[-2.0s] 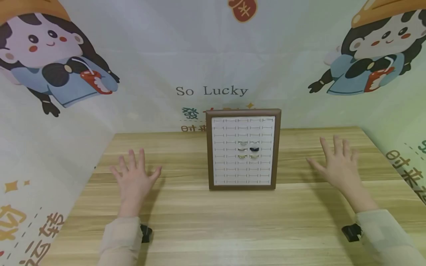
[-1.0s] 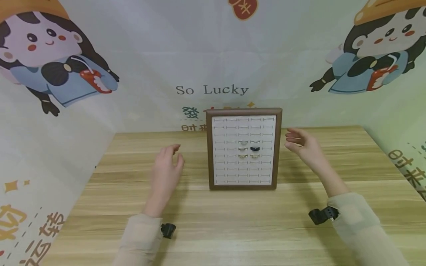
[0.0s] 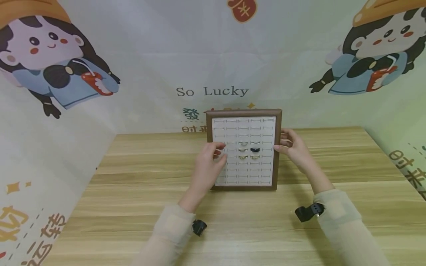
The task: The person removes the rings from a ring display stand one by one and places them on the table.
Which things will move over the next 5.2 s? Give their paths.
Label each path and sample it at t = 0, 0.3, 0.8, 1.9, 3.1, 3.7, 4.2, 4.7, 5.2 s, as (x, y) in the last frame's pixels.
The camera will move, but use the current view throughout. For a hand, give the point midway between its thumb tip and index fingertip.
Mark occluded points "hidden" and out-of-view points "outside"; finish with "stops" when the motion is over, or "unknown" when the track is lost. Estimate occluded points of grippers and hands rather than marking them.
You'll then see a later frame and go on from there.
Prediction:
silver ring: (243, 145) (243, 145) (243, 145) (244, 144) (245, 144) (242, 142) (233, 145) (207, 148) (178, 154)
left hand: (220, 150) (227, 149) (233, 147) (237, 143) (238, 144) (234, 142) (226, 143) (201, 144) (175, 152)

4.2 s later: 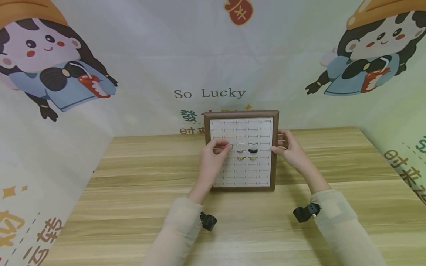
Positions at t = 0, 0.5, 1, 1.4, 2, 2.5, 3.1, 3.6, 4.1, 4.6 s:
silver ring: (231, 146) (205, 149) (176, 156) (164, 165) (164, 175) stops
left hand: (224, 145) (199, 146) (173, 154) (162, 162) (160, 171) (161, 173) (161, 172) (169, 158) (186, 147) (209, 149)

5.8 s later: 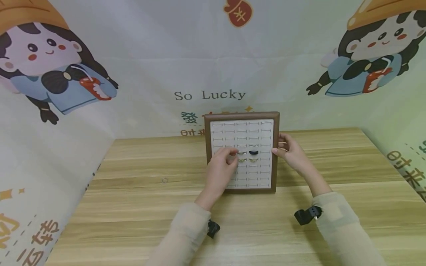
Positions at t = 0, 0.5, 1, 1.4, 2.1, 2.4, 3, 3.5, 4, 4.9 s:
bronze ring: (241, 153) (242, 153) (242, 153) (242, 153) (242, 153) (242, 153) (248, 153) (237, 151) (192, 147) (151, 173)
left hand: (231, 154) (235, 153) (235, 153) (235, 154) (234, 153) (234, 154) (240, 153) (228, 152) (187, 147) (150, 171)

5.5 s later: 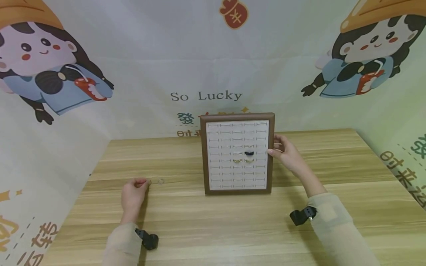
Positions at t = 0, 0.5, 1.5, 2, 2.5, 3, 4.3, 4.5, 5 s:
left hand: (147, 178) (148, 178) (157, 164) (172, 152) (197, 152) (216, 158) (231, 160) stops

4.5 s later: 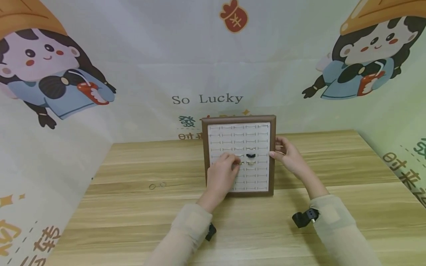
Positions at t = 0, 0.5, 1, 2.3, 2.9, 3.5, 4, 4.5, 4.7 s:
gold ring: (240, 163) (240, 163) (240, 162) (222, 154) (197, 155) (180, 167) (172, 175) (173, 181) (173, 183)
left hand: (233, 162) (233, 162) (232, 162) (215, 154) (190, 153) (175, 163) (168, 171) (168, 177) (168, 179)

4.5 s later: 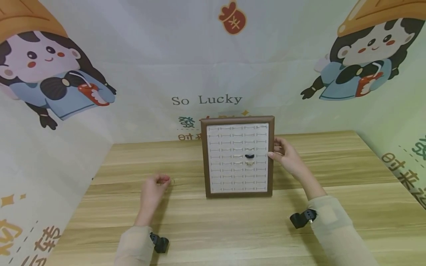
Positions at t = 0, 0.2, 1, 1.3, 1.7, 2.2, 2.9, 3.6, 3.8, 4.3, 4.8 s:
left hand: (168, 177) (168, 179) (169, 182) (169, 182) (173, 172) (189, 157) (229, 165) (241, 166) stops

